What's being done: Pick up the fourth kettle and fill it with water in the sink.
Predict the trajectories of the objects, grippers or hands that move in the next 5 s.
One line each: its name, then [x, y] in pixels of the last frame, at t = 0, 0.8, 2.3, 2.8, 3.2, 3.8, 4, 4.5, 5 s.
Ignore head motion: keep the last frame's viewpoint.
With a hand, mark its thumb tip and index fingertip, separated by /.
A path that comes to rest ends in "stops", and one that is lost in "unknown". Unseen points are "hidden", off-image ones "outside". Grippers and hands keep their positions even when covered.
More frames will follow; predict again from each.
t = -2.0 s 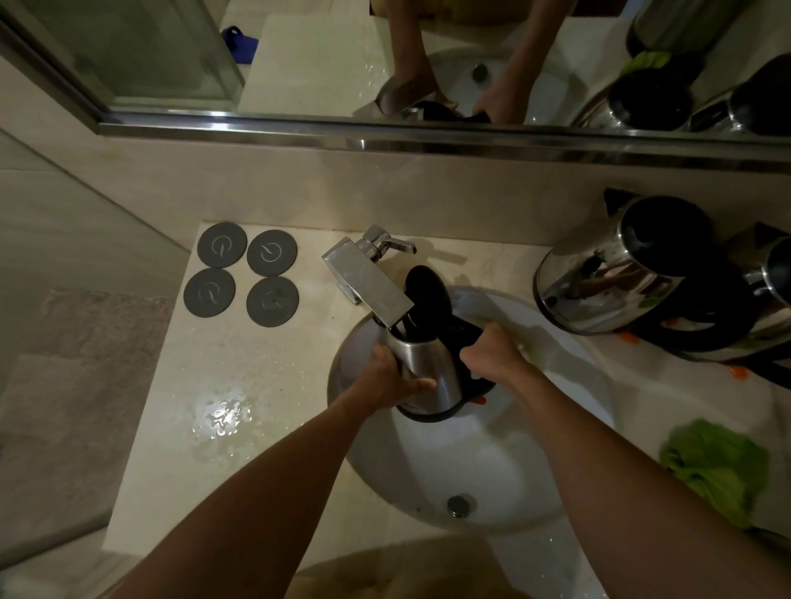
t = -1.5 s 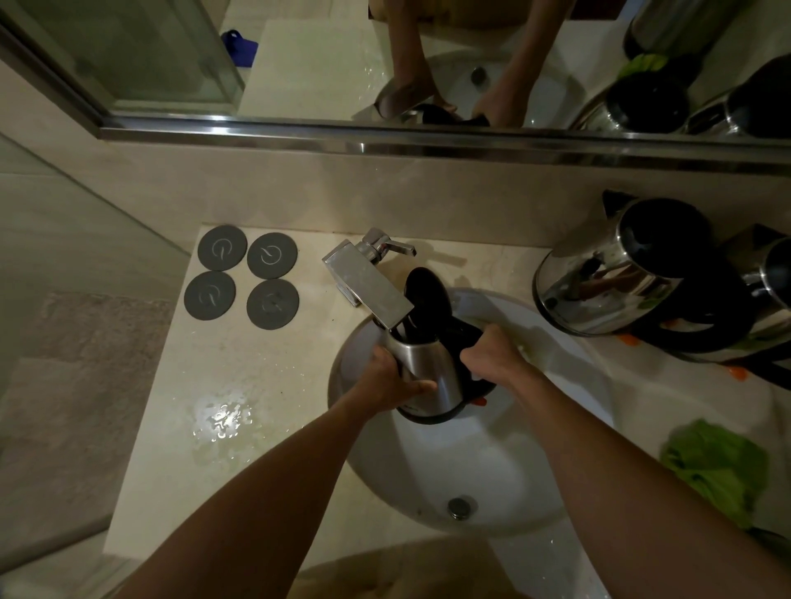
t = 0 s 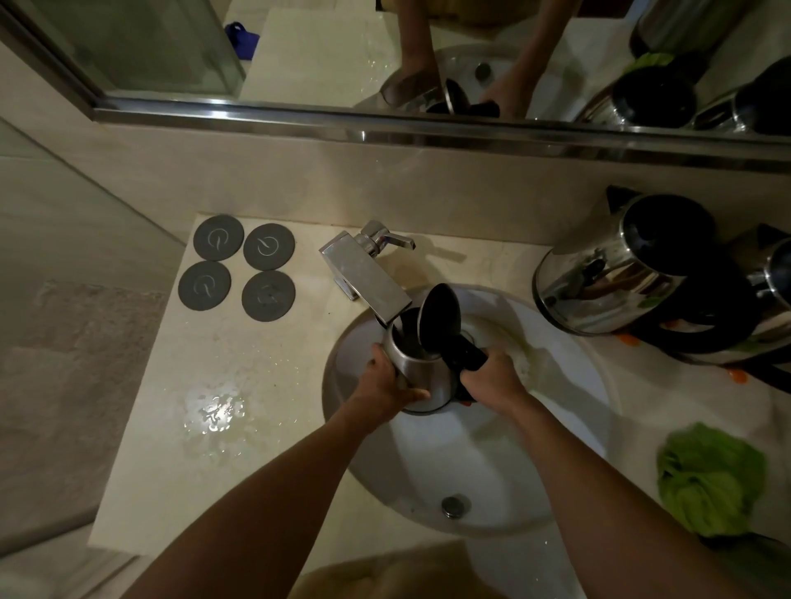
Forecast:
left hand: [426, 394]/[390, 345] [425, 389]/[385, 340] [415, 391]/[381, 344] [417, 391]/[380, 339] [419, 388]/[376, 331] [413, 384]/[379, 324] [415, 384]/[377, 323] [440, 387]/[375, 322] [440, 386]/[382, 323]

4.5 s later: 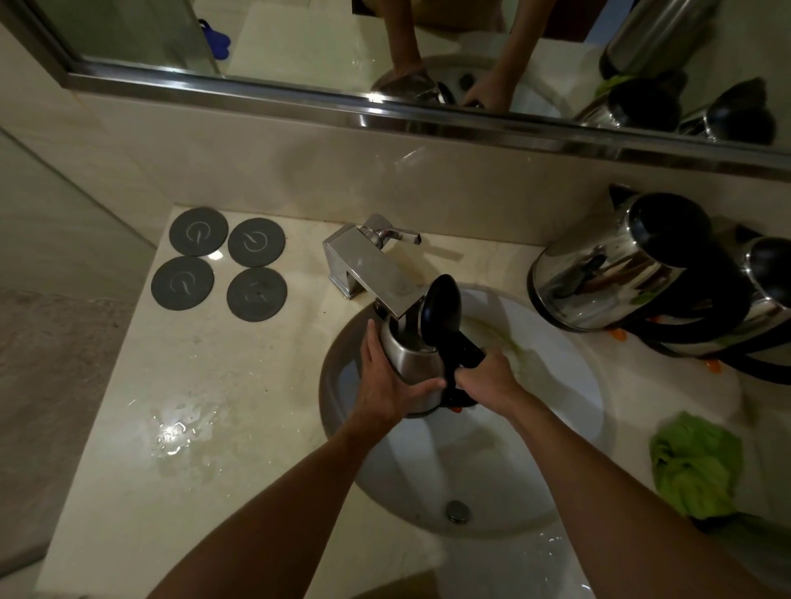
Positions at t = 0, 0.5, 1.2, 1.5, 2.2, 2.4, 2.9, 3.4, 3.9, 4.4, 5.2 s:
left hand: [446, 385]/[374, 321] [445, 384]/[382, 322] [441, 388]/[382, 322] [442, 386]/[381, 321] [441, 383]/[380, 321] [443, 386]/[379, 323] [441, 386]/[377, 325] [441, 387]/[378, 326] [436, 388]/[379, 322] [418, 386]/[379, 323] [432, 383]/[418, 317]
right hand: [459, 375]/[467, 359] [460, 376]/[463, 364] [458, 382]/[463, 372] [458, 381]/[462, 368] [459, 376]/[464, 360] [459, 377]/[465, 361] [459, 378]/[461, 364] [459, 378]/[463, 364] [452, 381]/[460, 382] [447, 393]/[452, 385] [470, 395]/[481, 394]

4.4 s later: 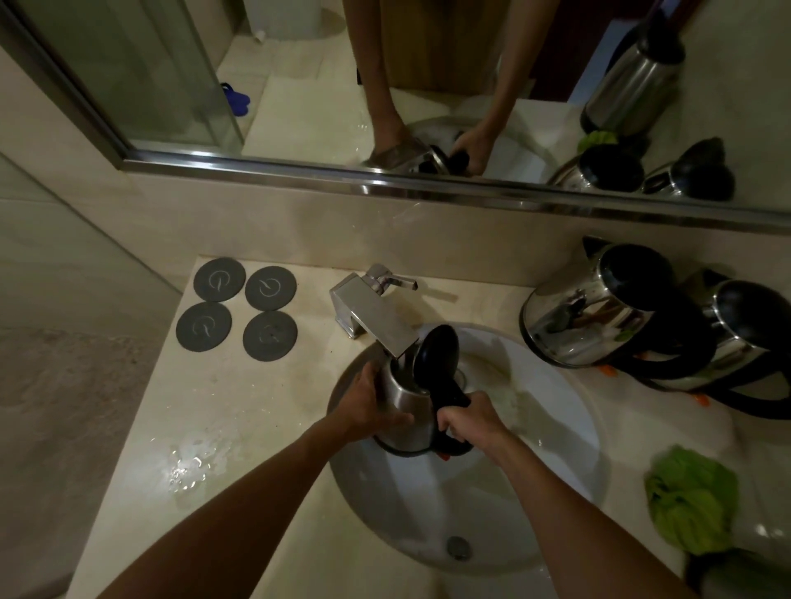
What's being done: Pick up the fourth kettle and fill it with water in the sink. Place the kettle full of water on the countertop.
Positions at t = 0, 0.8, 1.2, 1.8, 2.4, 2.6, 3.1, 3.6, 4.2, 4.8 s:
steel electric kettle with black lid and handle: [414, 403] [430, 399] [490, 424] [635, 567] outside outside outside outside stops
left hand: [417, 421]/[381, 361] [430, 419]/[417, 355] [490, 464]/[497, 366] outside/[704, 555] outside outside/[745, 594] outside/[667, 525] [483, 383]/[482, 370] [429, 319]/[419, 288] [485, 364]/[484, 342]
right hand: [444, 427]/[450, 420] [466, 430]/[476, 428] [530, 491]/[548, 500] outside outside outside outside [547, 439]/[558, 450] [426, 348]/[439, 346] [554, 420]/[564, 417]

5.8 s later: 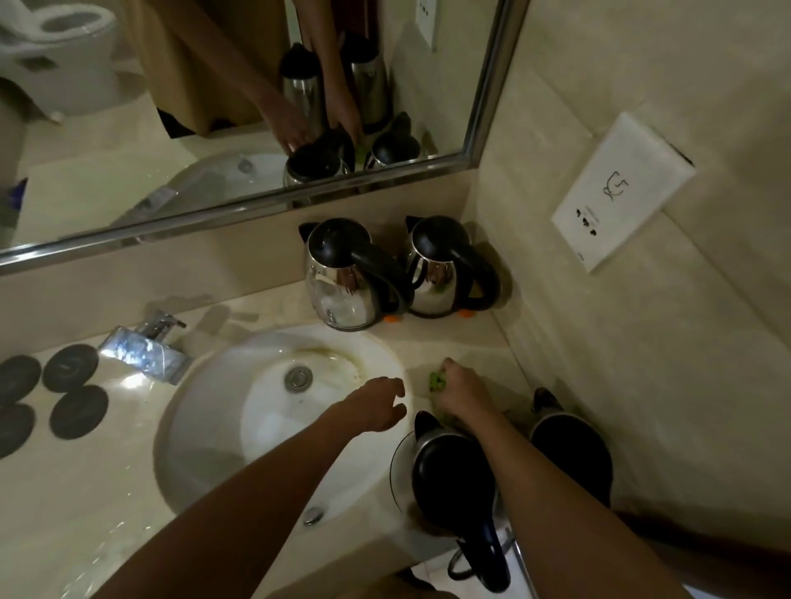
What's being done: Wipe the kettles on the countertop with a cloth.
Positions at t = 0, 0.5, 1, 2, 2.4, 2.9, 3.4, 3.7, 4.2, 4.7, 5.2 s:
steel electric kettle with black lid and handle: [445, 482] [445, 482] [441, 485] [429, 514] [352, 580] outside outside outside outside outside [119, 598]
green cloth: [439, 382] [438, 382] [510, 507] [483, 539] outside outside outside outside [121, 596] [138, 567] [136, 539]
left hand: [402, 404]/[399, 390] [401, 418]/[398, 413] [443, 527]/[432, 528] [430, 559]/outside outside outside outside outside outside/[58, 561] [30, 597]/[55, 570] outside/[54, 566]
right hand: [441, 392]/[441, 374] [440, 385]/[442, 365] [492, 546]/[525, 503] [479, 547]/[482, 534] outside outside outside outside/[191, 588] outside/[112, 584] outside/[129, 563] [122, 558]/[123, 538]

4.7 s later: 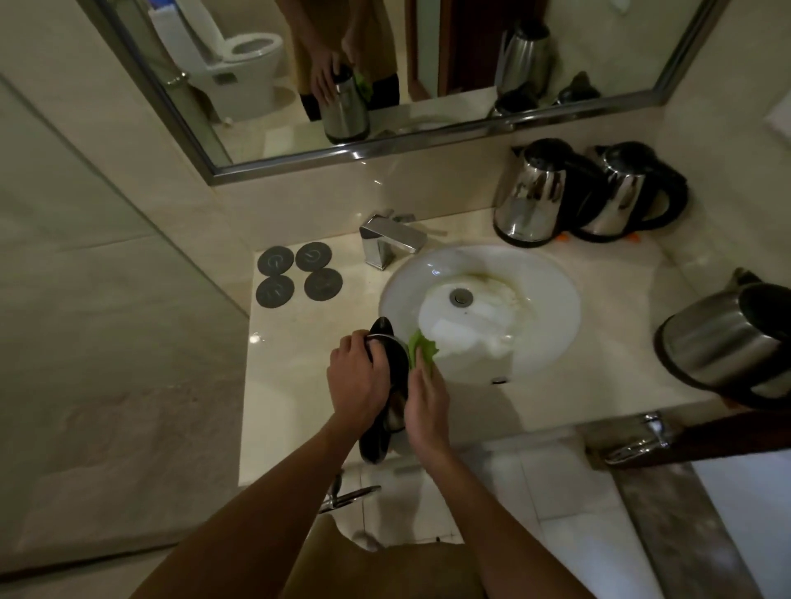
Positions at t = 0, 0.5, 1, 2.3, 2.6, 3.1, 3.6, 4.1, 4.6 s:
green cloth: [421, 348] [411, 337] [429, 366] [413, 402] [421, 383] [417, 368] [414, 361] [428, 390] [414, 397]
right hand: [416, 365]/[416, 345] [423, 331]/[399, 338] [425, 367]/[412, 369] [397, 419]/[408, 383] [414, 399]/[415, 370] [422, 373]/[415, 347] [424, 365]/[409, 349] [391, 415]/[419, 374] [401, 433]/[416, 382]

